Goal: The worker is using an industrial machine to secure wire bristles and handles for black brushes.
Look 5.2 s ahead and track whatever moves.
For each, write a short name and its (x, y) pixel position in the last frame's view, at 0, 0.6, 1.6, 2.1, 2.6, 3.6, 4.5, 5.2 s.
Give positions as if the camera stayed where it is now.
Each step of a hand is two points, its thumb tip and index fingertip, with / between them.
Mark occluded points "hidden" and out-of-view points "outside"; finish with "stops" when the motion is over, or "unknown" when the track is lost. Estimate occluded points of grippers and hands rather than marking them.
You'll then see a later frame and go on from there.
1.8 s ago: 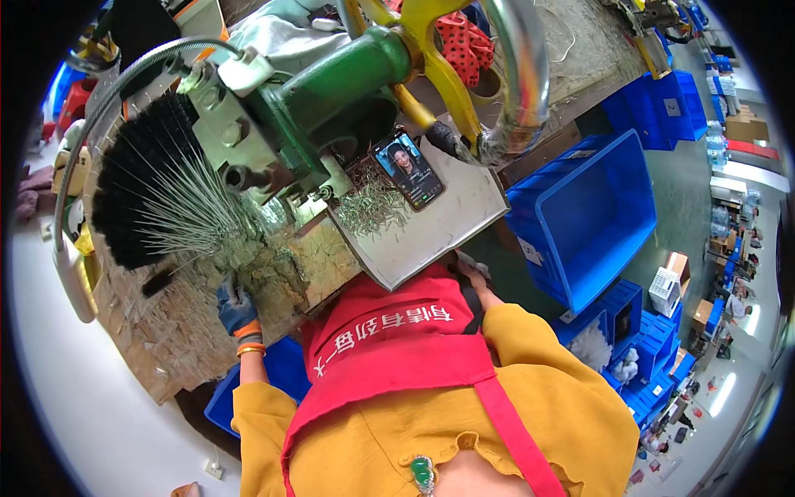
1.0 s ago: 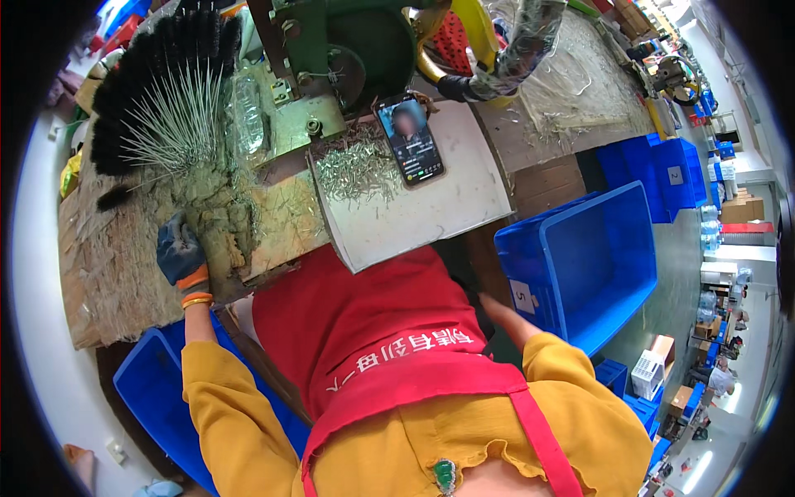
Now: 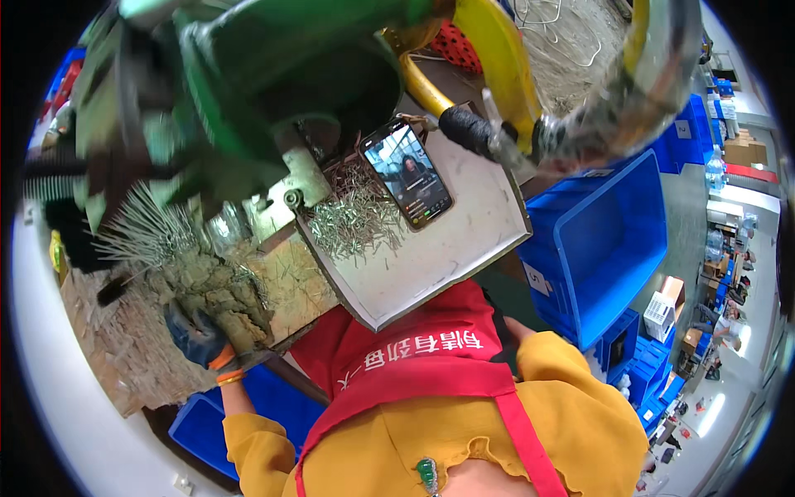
bunch of black wire-handled brushes: (130, 230) (130, 230) (90, 210) (100, 224) (97, 213) (152, 417) (151, 411) (129, 357)
left hand: (196, 307)/(173, 300) (127, 288)/(134, 279) (113, 258)/(125, 248) (138, 251)/(146, 245) (126, 259)/(131, 259) (198, 383)/(189, 343) (211, 372)/(212, 360) (174, 438)/(166, 428)
right hand: (482, 325)/(484, 325) (347, 336)/(329, 313) (122, 264)/(139, 228) (153, 258)/(157, 226) (148, 237)/(151, 206) (222, 390)/(217, 366) (231, 367)/(224, 352) (223, 342)/(218, 323)

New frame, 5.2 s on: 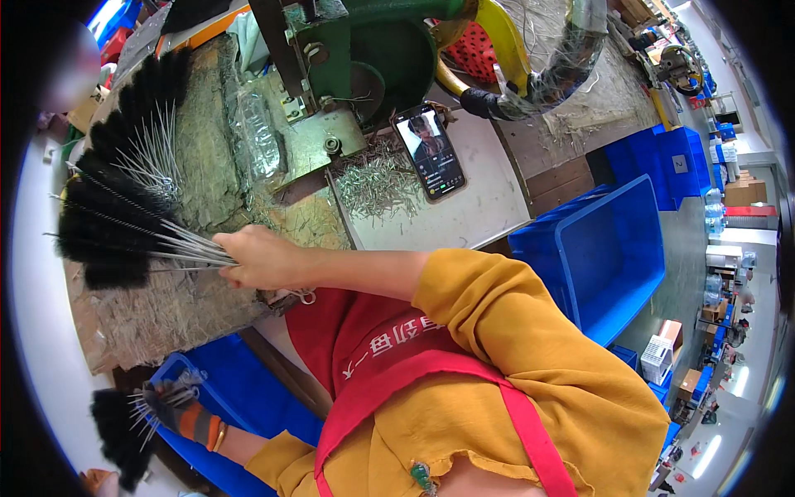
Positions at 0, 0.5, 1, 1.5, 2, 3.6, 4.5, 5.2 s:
bunch of black wire-handled brushes: (130, 239) (108, 331) (104, 307) (124, 298) (128, 276) (79, 360) (102, 326) (113, 279)
left hand: (139, 389)/(133, 376) (163, 302)/(158, 297) (165, 311)/(158, 309) (192, 299)/(193, 295) (161, 351)/(153, 340) (235, 366)/(243, 328) (215, 361)/(210, 347) (211, 350)/(173, 354)
right hand: (226, 276)/(226, 257) (199, 295)/(189, 283) (201, 289)/(192, 272) (222, 293)/(218, 277) (202, 297)/(202, 281) (156, 332)/(136, 308) (194, 298)/(187, 286) (223, 362)/(233, 357)

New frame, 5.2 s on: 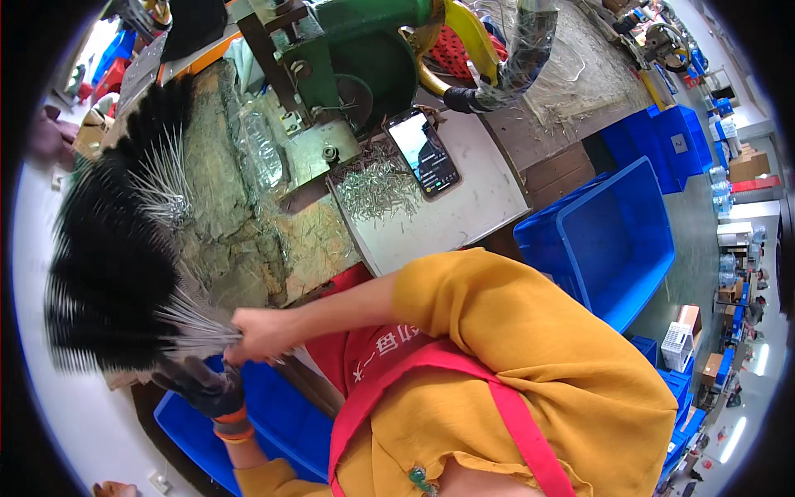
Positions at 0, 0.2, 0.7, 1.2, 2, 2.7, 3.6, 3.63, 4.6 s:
bunch of black wire-handled brushes: (130, 286) (213, 307) (182, 317) (183, 273) (220, 293) (231, 289) (224, 288) (223, 288) (233, 277)
left hand: (225, 352)/(188, 353) (260, 363)/(259, 342) (183, 343)/(181, 328) (144, 322)/(146, 305) (129, 317)/(139, 289) (167, 262)/(176, 247) (150, 274)/(159, 262) (148, 276)/(157, 264) (172, 246)/(179, 236)
right hand: (237, 363)/(247, 359) (273, 411)/(284, 413) (227, 401)/(234, 424) (102, 355)/(82, 341) (253, 206)/(251, 187) (225, 272)/(207, 216) (227, 265)/(208, 207) (226, 268)/(204, 210) (224, 261)/(199, 206)

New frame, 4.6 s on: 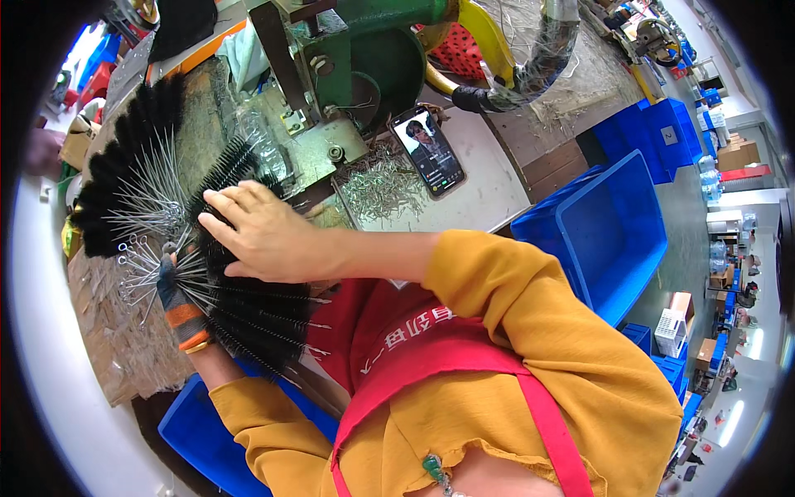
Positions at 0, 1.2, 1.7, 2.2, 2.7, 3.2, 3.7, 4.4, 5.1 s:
bunch of black wire-handled brushes: (236, 286) (231, 255) (236, 228) (236, 220) (242, 226) (242, 211) stops
yellow-spoked machine handwheel: (503, 43) (493, 18) (485, 6) (490, 8) (496, 12) (488, 10) (505, 39) (487, 8) (488, 6)
left hand: (168, 255)/(175, 244) (163, 236)/(166, 221) (168, 209)/(173, 198) (174, 190)/(179, 181) (174, 188)/(180, 178) (172, 181)/(177, 171) stops
right hand: (230, 271)/(201, 214) (517, 31)/(545, 17) outside outside (515, 57)/(544, 48) outside (513, 57)/(547, 46) outside outside

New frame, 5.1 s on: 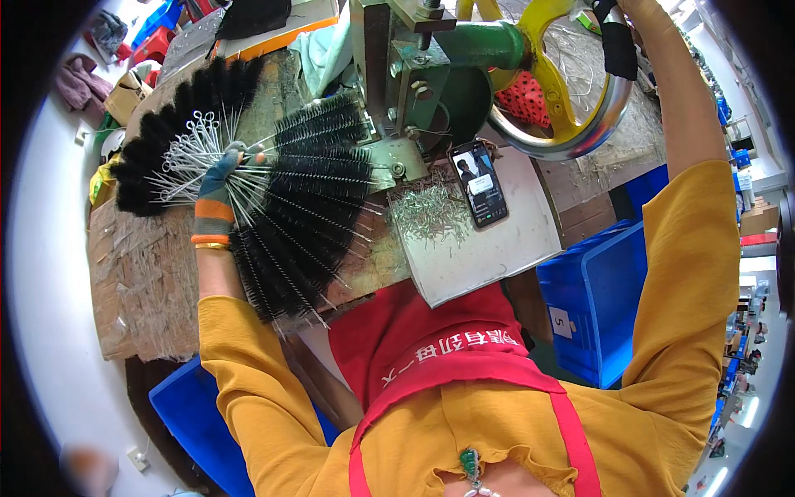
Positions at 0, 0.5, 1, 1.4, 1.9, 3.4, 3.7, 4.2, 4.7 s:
bunch of black wire-handled brushes: (292, 199) (293, 194) (290, 197) (291, 184) (292, 181) (286, 198) (288, 198) stops
yellow-spoked machine handwheel: (559, 62) (559, 59) (560, 62) (547, 64) (555, 67) (562, 95) (563, 92) (557, 83) (556, 86)
left hand: (234, 154)/(240, 148) (235, 150)/(241, 141) (233, 148)/(239, 141) (222, 159)/(229, 148) (228, 150)/(236, 142) (220, 163)/(235, 162) stops
right hand: outside outside (578, 109)/(599, 100) (597, 36)/(612, 28) (585, 8)/(591, 5) (604, 145)/(620, 122) (586, 78)/(600, 79) (594, 33)/(617, 17) (599, 51)/(621, 32)

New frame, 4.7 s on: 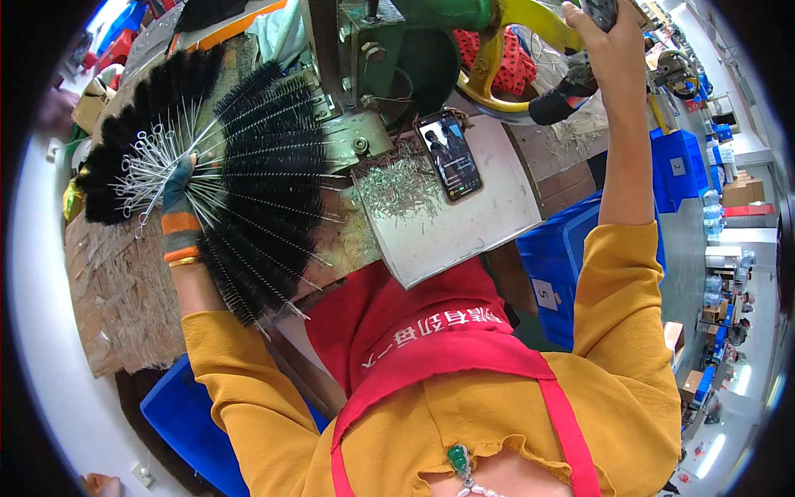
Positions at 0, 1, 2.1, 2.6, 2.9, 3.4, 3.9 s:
bunch of black wire-handled brushes: (255, 186) (258, 177) (258, 170) (260, 180) (260, 170) (259, 164) (247, 170)
yellow-spoked machine handwheel: (528, 47) (527, 21) (532, 35) stops
left hand: (183, 160)/(196, 155) (196, 147)/(206, 144) (190, 144)/(210, 139) (191, 143)/(206, 138) (189, 139)/(205, 135) (185, 139)/(202, 135) (183, 144)/(204, 138)
right hand: (576, 11)/outside outside outside (556, 69)/(586, 63) (577, 1)/outside outside (577, 19)/(592, 7)

